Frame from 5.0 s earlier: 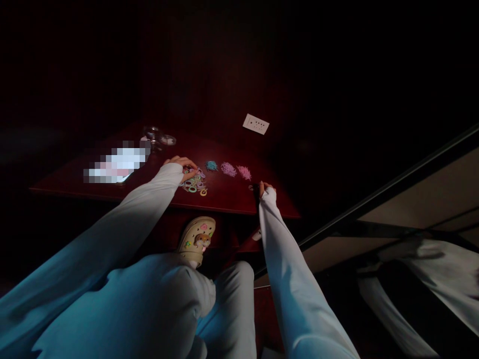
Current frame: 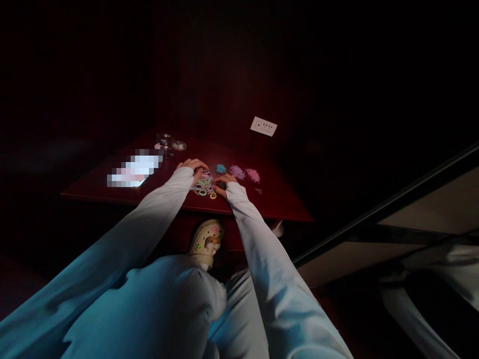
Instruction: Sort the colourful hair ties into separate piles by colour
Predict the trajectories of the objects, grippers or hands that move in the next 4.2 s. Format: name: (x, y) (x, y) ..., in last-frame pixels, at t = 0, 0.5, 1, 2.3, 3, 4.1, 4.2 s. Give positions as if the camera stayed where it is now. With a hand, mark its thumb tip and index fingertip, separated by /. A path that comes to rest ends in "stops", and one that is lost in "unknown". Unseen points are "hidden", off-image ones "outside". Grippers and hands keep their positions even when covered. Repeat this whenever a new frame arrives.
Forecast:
small grey-green hair tie: hidden (215, 182) (220, 179) (262, 189) hidden hidden hidden
small grey-green hair tie: hidden hidden hidden hidden (214, 181) (222, 180) (238, 178)
right hand: (212, 186)/(211, 184) (213, 180)/(215, 183) (220, 173)/(223, 179) (266, 183)/(264, 186) (215, 181)/(217, 183) (220, 171)/(224, 179) (244, 171)/(243, 177)

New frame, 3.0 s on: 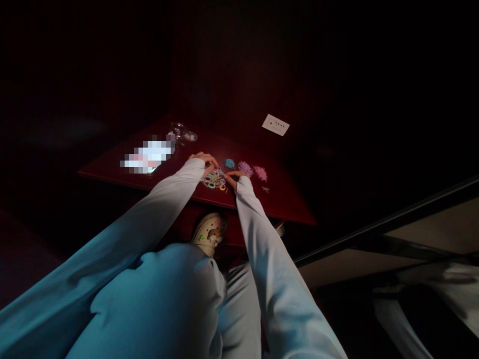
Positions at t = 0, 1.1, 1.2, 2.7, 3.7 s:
small grey-green hair tie: (222, 175) (231, 175) (246, 174) hidden hidden
right hand: (223, 175)/(225, 177) (230, 165)/(232, 174) (253, 168)/(251, 173) (220, 175)/(222, 175) (222, 172)/(223, 177)

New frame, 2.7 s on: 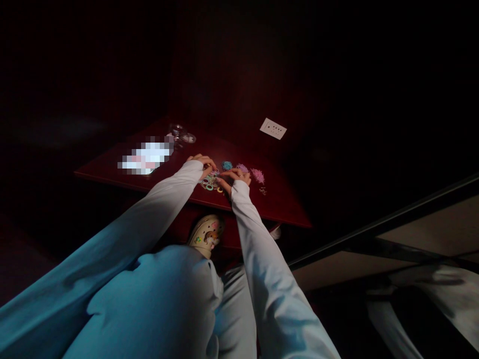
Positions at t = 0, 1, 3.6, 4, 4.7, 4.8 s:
small grey-green hair tie: (216, 175) (220, 177) (267, 187) (267, 191) hidden hidden
right hand: (218, 177)/(220, 177) (220, 174)/(221, 179) (284, 180)/(272, 177) (277, 182)/(269, 183) (245, 174)/(240, 175) (230, 175)/(226, 176)

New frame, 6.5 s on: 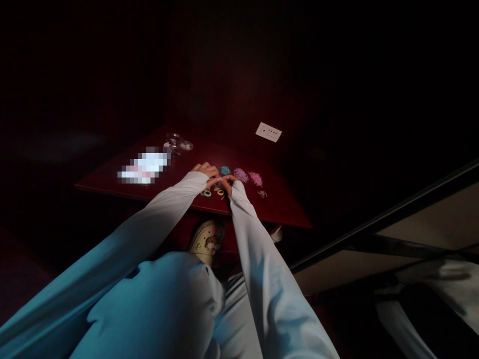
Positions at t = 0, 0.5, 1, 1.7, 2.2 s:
small grey-green hair tie: (219, 178) (219, 176) (219, 177) (248, 180) (262, 193)
right hand: (216, 176)/(220, 181) (218, 175)/(218, 180) (217, 177)/(218, 181) (251, 180)/(250, 183) (265, 191)/(266, 194)

